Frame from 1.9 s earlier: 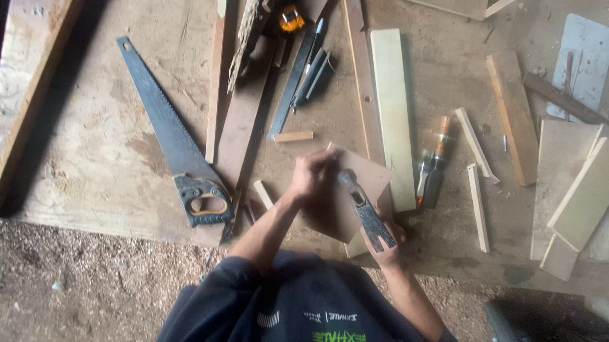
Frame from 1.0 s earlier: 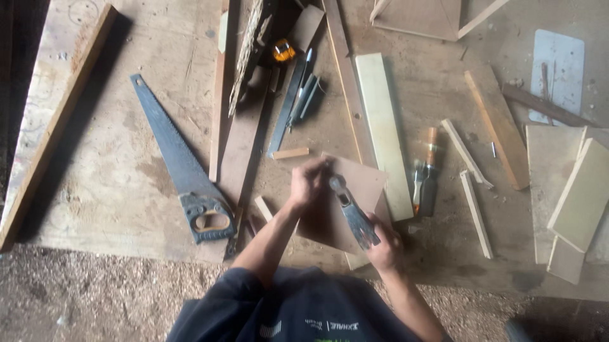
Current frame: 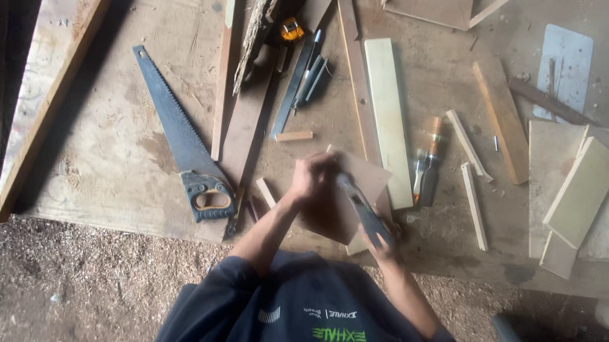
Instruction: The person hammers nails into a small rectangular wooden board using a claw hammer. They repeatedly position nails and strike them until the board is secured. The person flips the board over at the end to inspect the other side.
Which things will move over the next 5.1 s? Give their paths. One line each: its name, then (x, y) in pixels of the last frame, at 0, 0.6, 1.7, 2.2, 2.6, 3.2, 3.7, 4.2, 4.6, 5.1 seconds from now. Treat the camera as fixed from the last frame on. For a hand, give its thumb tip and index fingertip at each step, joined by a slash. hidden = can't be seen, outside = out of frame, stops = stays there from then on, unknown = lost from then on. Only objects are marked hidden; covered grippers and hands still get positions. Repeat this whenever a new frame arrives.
claw hammer: (367, 215) (369, 220) (369, 216) (356, 197) (388, 198) (398, 210) (377, 190) (369, 183) (372, 186) (368, 189)
small rectangular brown board: (343, 196) (338, 202) (334, 210) (334, 205) (338, 185) (333, 152) (336, 182) (334, 181) (334, 183) (333, 188)
short wooden leg piece: hidden hidden hidden hidden (320, 155) (283, 126) hidden hidden hidden hidden
left hand: (329, 169)/(335, 166) (328, 169)/(335, 161) (323, 170)/(338, 160) (317, 173)/(335, 158) (321, 162)/(323, 158) (317, 162)/(323, 155) (311, 145)/(313, 146) (311, 144)/(310, 145) (310, 147)/(309, 145) (310, 154)/(310, 152)
right hand: (361, 224)/(366, 213) (363, 218)/(369, 208) (363, 215)/(369, 208) (359, 216)/(368, 204) (377, 215)/(382, 210) (381, 221)/(386, 216) (367, 205)/(371, 202) (359, 194)/(366, 198) (353, 202)/(364, 198) (354, 204)/(362, 194)

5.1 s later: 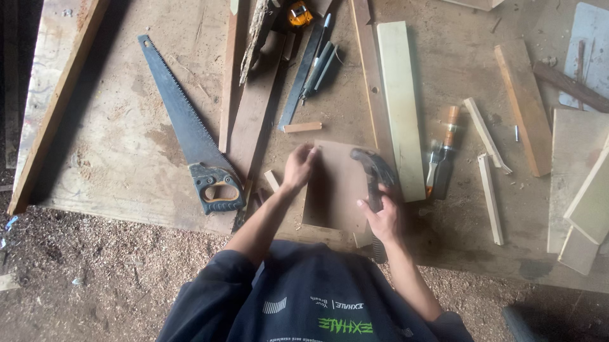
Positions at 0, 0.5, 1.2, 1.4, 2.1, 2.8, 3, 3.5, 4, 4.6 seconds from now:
left hand: (315, 150)/(315, 148) (281, 188)/(269, 179) (311, 166)/(315, 162) (311, 164)/(319, 164) (311, 169)/(311, 154) (315, 153)/(314, 143) (314, 150)/(316, 145) (316, 148)/(316, 143) (318, 147)/(316, 142) (315, 146)/(314, 138)
right hand: (360, 203)/(368, 193) (362, 206)/(369, 205) (356, 206)/(364, 205) (356, 201)/(364, 199) stops

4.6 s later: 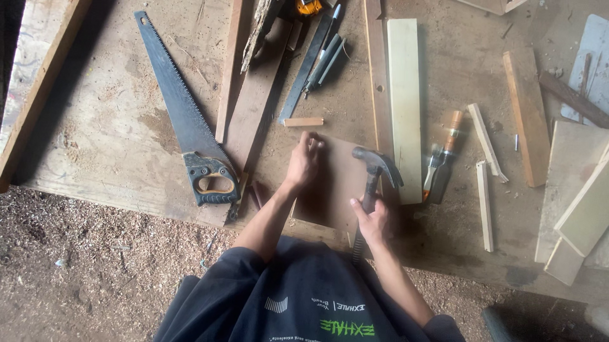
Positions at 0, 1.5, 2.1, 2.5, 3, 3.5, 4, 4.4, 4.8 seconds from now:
claw hammer: (371, 188) (356, 173) (355, 175) (356, 175) (363, 192) (363, 180) (360, 187) (364, 186) (362, 175)
small rectangular brown board: (333, 183) (334, 191) (332, 189) (332, 189) (338, 194) stops
left hand: (317, 145)/(317, 137) (318, 153)/(321, 144) (317, 147)/(317, 140) (320, 146)/(319, 141) (331, 154)/(320, 140) (324, 156)/(320, 135) (329, 162)/(322, 133) (336, 162)/(322, 135) (337, 162)/(323, 136)
right hand: (353, 200)/(361, 201) (348, 190)/(355, 182) (347, 190)/(354, 183) (349, 192)/(356, 191) (375, 197)/(376, 185) (374, 186)/(377, 174) (368, 187)/(371, 177) (372, 184)/(376, 174) (373, 180)/(379, 170)

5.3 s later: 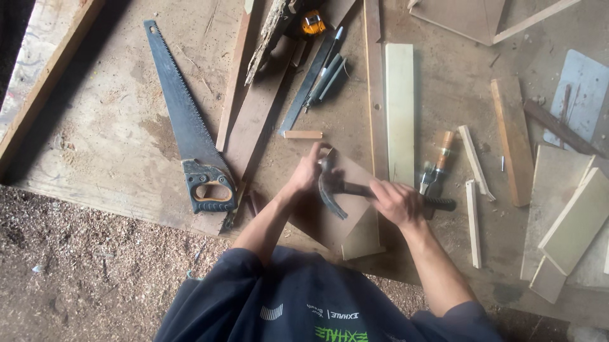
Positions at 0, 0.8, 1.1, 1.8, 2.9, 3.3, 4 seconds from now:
claw hammer: (358, 191) (356, 186) (361, 185) (375, 191) (375, 180) (382, 186) (407, 172)
small rectangular brown board: (333, 201) (330, 202) (330, 202) (330, 191) (331, 187) (338, 191) (372, 216)
left hand: (332, 167)/(329, 144) (325, 158)/(330, 147) (322, 158)/(329, 148) (316, 155)/(314, 146) (313, 151)/(298, 139) (303, 149)/(298, 135) (344, 185)/(344, 172)
right hand: (369, 193)/(374, 182) (351, 201)/(358, 196) (355, 197)/(361, 194) (354, 200)/(363, 199) (353, 190)/(363, 194) (363, 196)/(374, 195) (388, 185)/(386, 188)

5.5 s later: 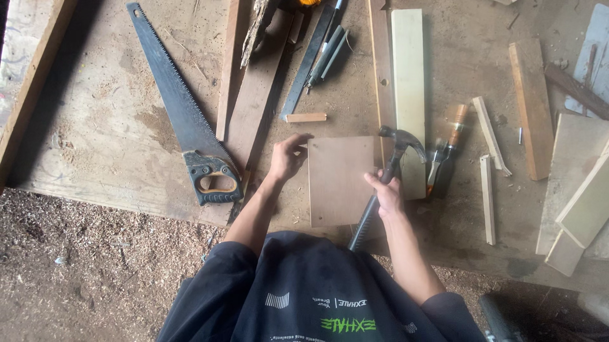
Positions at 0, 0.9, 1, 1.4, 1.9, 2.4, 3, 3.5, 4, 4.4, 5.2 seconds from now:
claw hammer: (389, 172) (390, 172) (389, 172) (387, 171) (385, 174) (382, 175) (352, 161) (344, 157) (335, 159) (334, 157) (345, 156)
small rectangular brown board: (343, 181) (344, 178) (343, 178) (340, 179) (339, 180) (337, 181) (327, 186) stops
left hand: (306, 153)/(310, 137) (321, 155)/(315, 130) (321, 155)/(315, 131) (318, 153)/(311, 129) (318, 141)/(313, 139) (315, 140)/(311, 138) stops
right hand: (367, 177)/(379, 176) (368, 177)/(380, 176) (368, 177)/(380, 176) (364, 177)/(375, 179) (362, 177)/(374, 187) (362, 179)/(367, 188) (345, 181)/(352, 178) (340, 177)/(346, 171) (338, 177)/(347, 177) (337, 177)/(347, 177) (340, 174)/(345, 166)

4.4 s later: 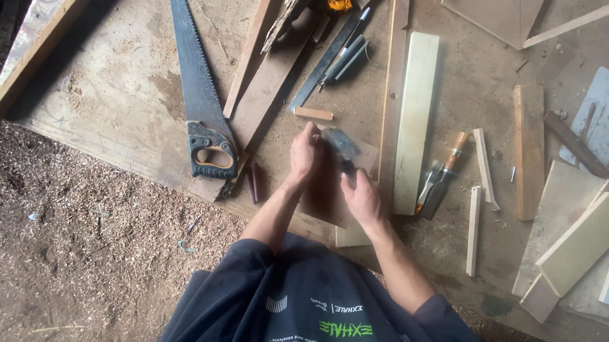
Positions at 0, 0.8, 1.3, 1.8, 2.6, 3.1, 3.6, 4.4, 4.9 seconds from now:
claw hammer: (344, 156) (357, 156) (351, 154) (352, 153) (359, 158) (360, 156) (362, 158) (362, 165) (376, 163)
left hand: (322, 134)/(318, 133) (323, 135)/(319, 132) (321, 135)/(319, 132) (321, 135)/(320, 130) (323, 134)/(318, 134) (323, 133)/(316, 134) (328, 135)/(310, 117) (326, 139)/(316, 124) (321, 139)/(315, 127)
right hand: (344, 175)/(353, 178) (348, 173)/(355, 166) (347, 176)/(352, 166) (348, 171)/(352, 165) (347, 176)/(355, 164) (351, 177)/(358, 173) (351, 179)/(358, 180) (350, 179)/(357, 165) (360, 180)/(368, 177)

